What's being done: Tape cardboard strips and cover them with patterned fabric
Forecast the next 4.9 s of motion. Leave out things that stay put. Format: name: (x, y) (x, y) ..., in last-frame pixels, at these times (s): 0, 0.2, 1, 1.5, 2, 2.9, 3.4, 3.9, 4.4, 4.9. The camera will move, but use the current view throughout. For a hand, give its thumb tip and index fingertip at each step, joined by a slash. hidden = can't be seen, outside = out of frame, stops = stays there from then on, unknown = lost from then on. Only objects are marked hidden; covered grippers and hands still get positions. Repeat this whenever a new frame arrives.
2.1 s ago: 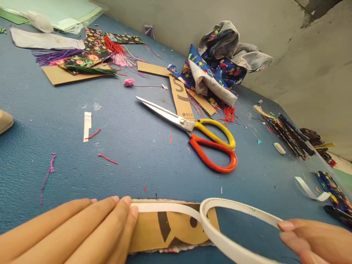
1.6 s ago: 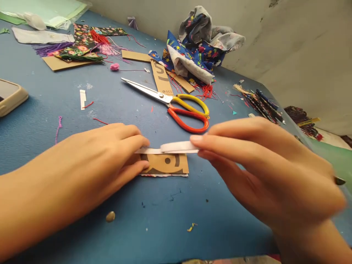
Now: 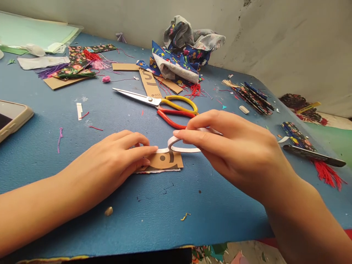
white double-sided tape roll: (189, 142) (190, 142) (191, 145) hidden hidden (210, 167) (204, 160) (201, 164) (198, 140) (204, 136)
red and yellow scissors: (158, 103) (158, 103) (158, 103) (158, 103) (158, 103) (158, 103) (152, 99) (171, 91) (304, 228) (236, 236)
left hand: (147, 159)/(160, 154) (148, 162)/(160, 162) (145, 162)/(159, 160) (146, 163)/(159, 161) (146, 162)/(158, 159) (186, 168)/(200, 160) (180, 163)/(182, 169) (179, 154)/(178, 158) (181, 155)/(178, 155) (186, 154)/(183, 153)
right hand: (199, 137)/(177, 138) (199, 137)/(178, 139) (196, 140)/(183, 144) (182, 151)/(176, 151) (172, 150)/(161, 146) (283, 152)/(267, 146) (185, 113)/(185, 101) (188, 107)/(190, 98) outside/(292, 218) outside/(245, 229)

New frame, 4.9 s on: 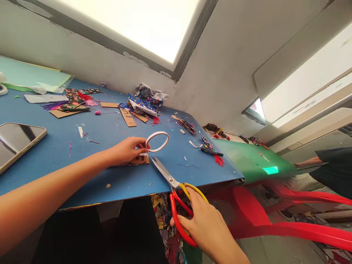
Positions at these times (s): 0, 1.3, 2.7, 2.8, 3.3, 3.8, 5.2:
white double-sided tape roll: (157, 142) (157, 140) (156, 138) (156, 138) (165, 151) (169, 156) (131, 154)
red and yellow scissors: (175, 186) (168, 183) (172, 175) (176, 171) (183, 159) (178, 163) (178, 163)
left hand: (150, 149)/(150, 151) (151, 148)/(150, 149) (151, 146)/(150, 148) (151, 146)/(150, 147) (152, 151)/(152, 151) (151, 156)/(153, 156) (107, 163)/(111, 166)
right hand: (177, 213)/(182, 187) (170, 206)/(174, 189) (176, 189)/(180, 185) (179, 183)/(183, 181) (192, 163)/(191, 162) (178, 158)/(174, 154) (138, 148)/(134, 150)

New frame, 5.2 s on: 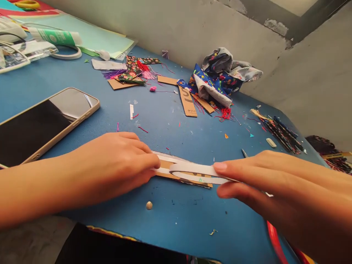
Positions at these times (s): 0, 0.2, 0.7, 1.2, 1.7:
white double-sided tape roll: (199, 173) (193, 174) (184, 174) (191, 171) (194, 168)
left hand: (154, 168)/(157, 170) (151, 171)/(154, 178) (148, 169)/(151, 178) (152, 169)/(156, 167) (152, 169)/(153, 172)
right hand: (230, 179)/(214, 175) (235, 189)/(212, 188) (225, 189)/(199, 182) (223, 181)/(207, 168) (221, 179)/(212, 159)

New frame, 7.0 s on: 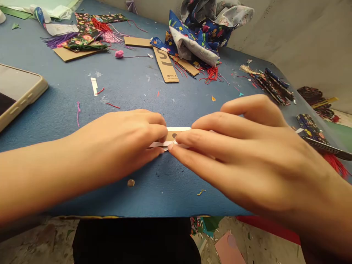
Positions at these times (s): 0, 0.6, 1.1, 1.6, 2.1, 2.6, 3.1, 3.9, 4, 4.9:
white double-sided tape roll: hidden hidden hidden hidden (224, 129) (227, 126) (220, 122) (213, 118) stops
red and yellow scissors: hidden hidden hidden hidden (301, 196) (273, 150) (272, 224) (233, 203) (233, 203) (219, 189)
left hand: (175, 141)/(161, 150) (166, 145)/(174, 144) (167, 143)/(178, 146) (163, 144)/(176, 145) (168, 145)/(177, 146) (217, 137)/(199, 135) (211, 146)/(197, 137) (199, 141)/(190, 135) (199, 141)/(190, 136) (199, 141)/(193, 137)
right hand: (196, 141)/(189, 164) (194, 144)/(188, 151) (192, 143)/(186, 143) (194, 147)/(194, 153) (257, 148)/(258, 120) (278, 174)/(271, 168) outside/(285, 234) (237, 262)/(249, 215) (232, 258)/(247, 213) (227, 226)/(238, 211)

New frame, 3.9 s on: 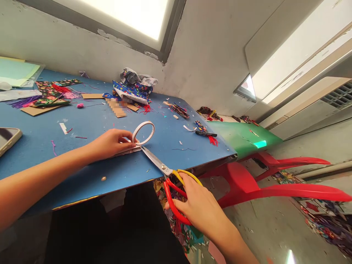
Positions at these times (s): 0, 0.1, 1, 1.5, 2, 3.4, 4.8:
white double-sided tape roll: (144, 133) (143, 133) (143, 133) (141, 127) (135, 125) (145, 126) (149, 130)
red and yellow scissors: (168, 172) (167, 172) (160, 168) (178, 154) (174, 148) stops
printed cardboard strip with taped edges: (117, 151) (117, 151) (117, 151) (117, 151) (117, 151) (134, 167) (136, 170)
left hand: (139, 144)/(137, 145) (138, 144)/(137, 145) (138, 144)/(138, 145) (137, 137)/(135, 139) (135, 131)/(131, 135) (145, 150)/(132, 137) (133, 142)/(136, 141)
right hand: (173, 198)/(176, 175) (171, 198)/(175, 174) (165, 183)/(171, 176) (181, 163)/(185, 160) (153, 150)/(140, 144) (151, 120)/(150, 119) (154, 129)/(151, 123)

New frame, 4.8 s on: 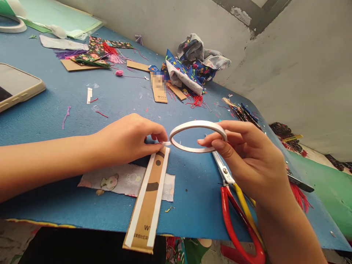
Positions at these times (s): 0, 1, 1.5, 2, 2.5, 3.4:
white double-sided tape roll: (198, 136) (193, 144) (192, 141) (192, 141) (191, 142) (183, 142)
left hand: (162, 144)/(166, 143) (160, 143)/(163, 147) (159, 148)/(165, 149) (160, 148)/(163, 150) (159, 148)/(163, 155) (164, 146)/(164, 146)
right hand: (211, 141)/(213, 126) (205, 152)/(201, 137) (206, 149)/(204, 133) (205, 149)/(206, 133) (205, 149)/(204, 134) (197, 147)/(188, 131)

